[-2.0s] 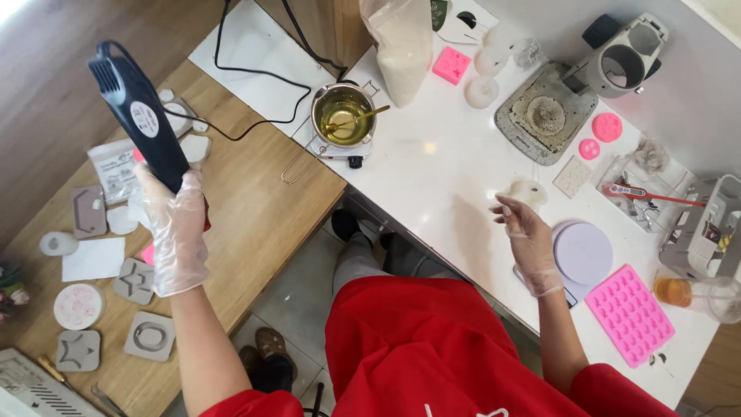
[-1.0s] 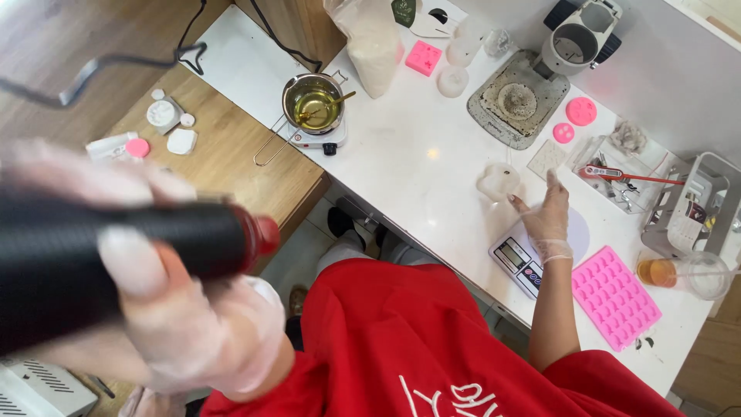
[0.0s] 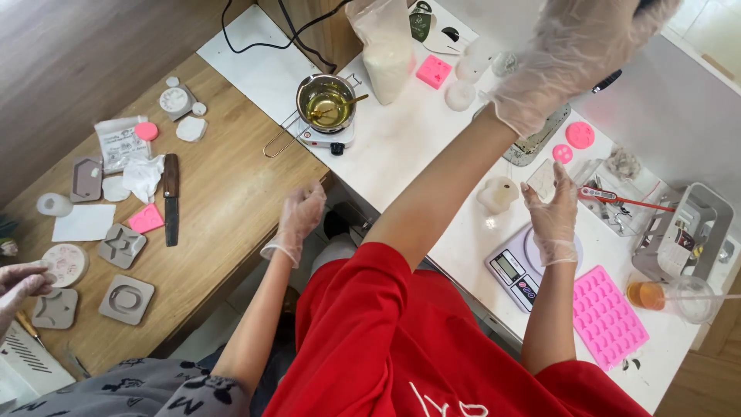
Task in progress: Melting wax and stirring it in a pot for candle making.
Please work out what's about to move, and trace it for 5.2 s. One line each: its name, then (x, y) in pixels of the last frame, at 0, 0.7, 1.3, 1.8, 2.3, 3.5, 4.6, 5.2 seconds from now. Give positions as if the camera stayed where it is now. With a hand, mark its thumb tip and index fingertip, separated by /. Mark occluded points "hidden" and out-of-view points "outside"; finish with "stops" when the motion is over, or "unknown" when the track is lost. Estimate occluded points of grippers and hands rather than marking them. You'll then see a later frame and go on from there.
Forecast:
black heat gun with red nozzle: hidden hidden hidden hidden hidden (366, 136) (466, 134) (456, 137)
translucent white candle mold with wick: (499, 193) hidden hidden hidden (503, 191) (481, 184) (393, 170) (393, 170)
right hand: (523, 189)/(559, 163) (531, 202)/(565, 182) (502, 200)/(549, 166) (492, 204)/(545, 163) (479, 192)/(520, 162) (464, 198)/(513, 156) (501, 115)/(453, 122) (463, 130)/(453, 116)

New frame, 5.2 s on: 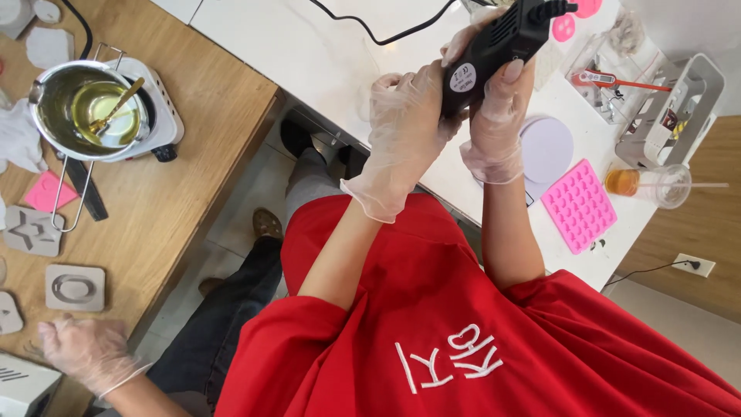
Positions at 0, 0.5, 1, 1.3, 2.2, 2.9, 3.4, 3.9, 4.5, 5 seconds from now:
black heat gun with red nozzle: (480, 67) (479, 54) (470, 37) (462, 24) (444, 55) (437, 60) (429, 54) (435, 47) (431, 54) (430, 47)
left hand: (461, 111)/(448, 78) (458, 97)/(447, 66) (457, 88)/(445, 44) (449, 71)/(451, 7) (359, 151)/(353, 150) (352, 128)/(354, 128) (344, 126)/(347, 122) (342, 125)/(344, 120) stops
right hand: (516, 78)/(482, 34) (513, 64)/(486, 21) (486, 39)/outside (427, 43)/(448, 21) (415, 67)/(433, 46) (411, 72)/(432, 49) (401, 69)/(422, 45) (406, 63)/(432, 43) (405, 67)/(434, 43) (405, 63)/(437, 38)

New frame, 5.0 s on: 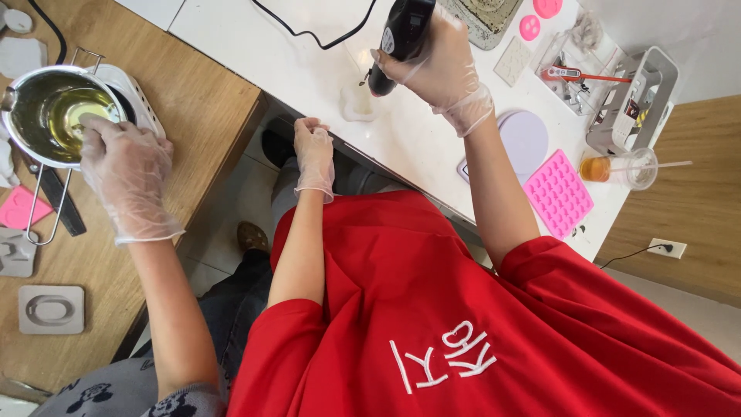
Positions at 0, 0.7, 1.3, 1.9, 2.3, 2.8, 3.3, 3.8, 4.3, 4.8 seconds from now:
black heat gun with red nozzle: (399, 38) (387, 31) (369, 30) (421, 49) (417, 66) (420, 67) (424, 59) (420, 56) (402, 32) (397, 27)
right hand: (377, 54)/(405, 29) (376, 4)/(391, 6) (355, 2)/outside (397, 50)/(415, 45) (392, 70)/(408, 57) (395, 72)/(413, 58) (397, 68)/(414, 51) (396, 63)/(416, 47) (380, 41)/(408, 14) (377, 43)/(403, 20)

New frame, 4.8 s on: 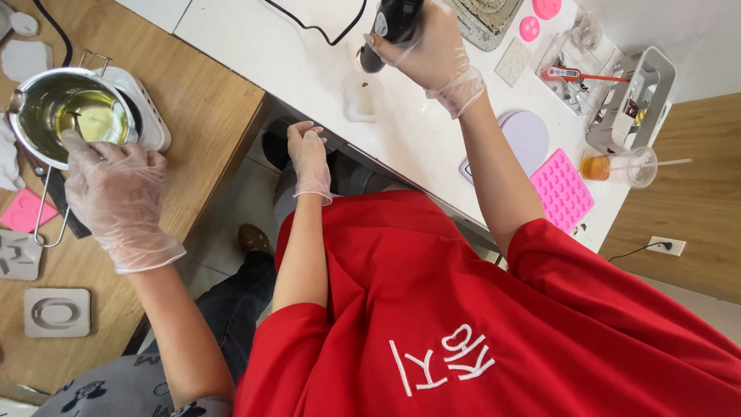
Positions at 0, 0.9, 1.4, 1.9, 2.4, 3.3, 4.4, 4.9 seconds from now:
black heat gun with red nozzle: (391, 25) (445, 7) (431, 76) (420, 86) (400, 62) (383, 29) (375, 10) (398, 27)
left hand: (311, 133)/(313, 122) (305, 151)/(312, 147) (307, 149)/(313, 142) (308, 156)/(314, 147) (315, 152)/(320, 142) (312, 157)/(317, 145) (310, 171)/(316, 160) (309, 174)/(313, 164)
right hand: (371, 41)/(396, 18) (416, 22)/outside (413, 76)/(430, 64) (400, 87)/(415, 72) (384, 79)/(399, 58) (369, 42)/(381, 2) (366, 31)/(374, 16) (383, 46)/(390, 35)

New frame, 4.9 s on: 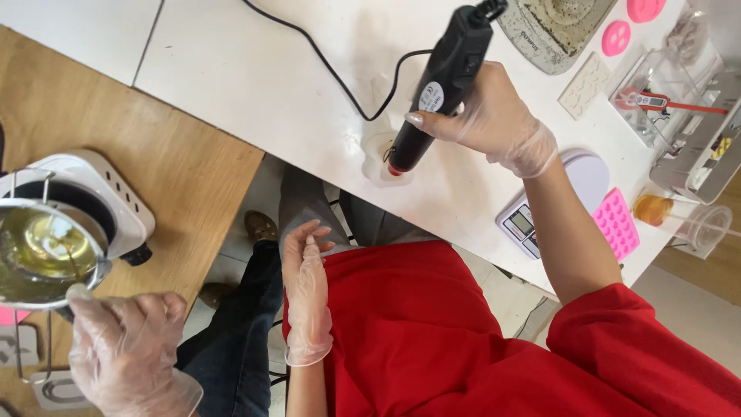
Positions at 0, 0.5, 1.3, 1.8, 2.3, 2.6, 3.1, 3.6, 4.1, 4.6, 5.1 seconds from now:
black heat gun with red nozzle: (440, 90) (470, 217) (508, 309) (543, 259) (535, 262) (508, 252) (472, 255) (527, 354) (574, 412) outside hidden
left hand: (310, 241)/(315, 225) (308, 229)/(316, 213) (309, 241)/(315, 221) (315, 245)/(322, 228) (316, 241)/(322, 225) (313, 247)/(320, 230) (312, 247)/(318, 231) (312, 249)/(320, 232) (349, 219)/(354, 195) (529, 193)/(518, 108) (551, 253)/(511, 129)
right hand: (416, 122)/(426, 96) (429, 169)/(445, 131) (434, 165)/(451, 131) (449, 182)/(479, 148) (439, 182)/(470, 144) (425, 134)/(446, 116) (406, 152)/(428, 123) (428, 151)/(449, 121) (436, 150)/(463, 114) (453, 175)/(481, 131) (453, 183)/(483, 130)

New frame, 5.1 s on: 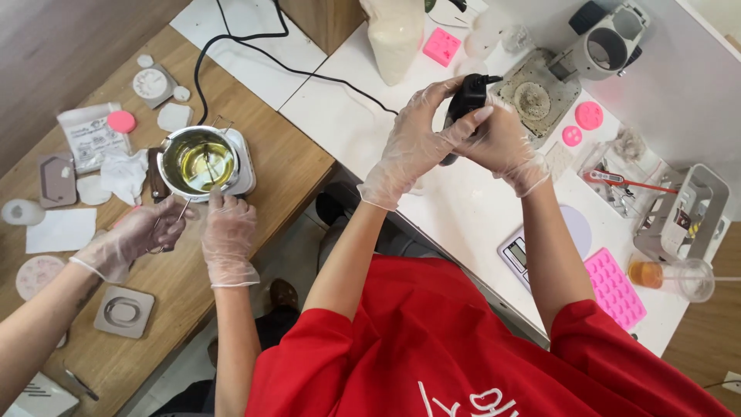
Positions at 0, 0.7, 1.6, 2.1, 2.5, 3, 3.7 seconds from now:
black heat gun with red nozzle: (465, 110) (389, 109) (329, 79) (314, 61) (312, 71) (287, 87) (287, 87)
left hand: (484, 123)/(465, 86) (302, 133)/(312, 120) (294, 187)/(283, 182) (303, 193)/(286, 191) (266, 212)/(241, 217) (320, 192)/(288, 188) (212, 186)/(200, 163)
right hand: (446, 139)/(461, 113) (435, 150)/(411, 141) (364, 123)/(356, 125) (357, 101)/(337, 102) (383, 86)/(349, 81) (393, 119)/(382, 97) (303, 183)/(279, 154)

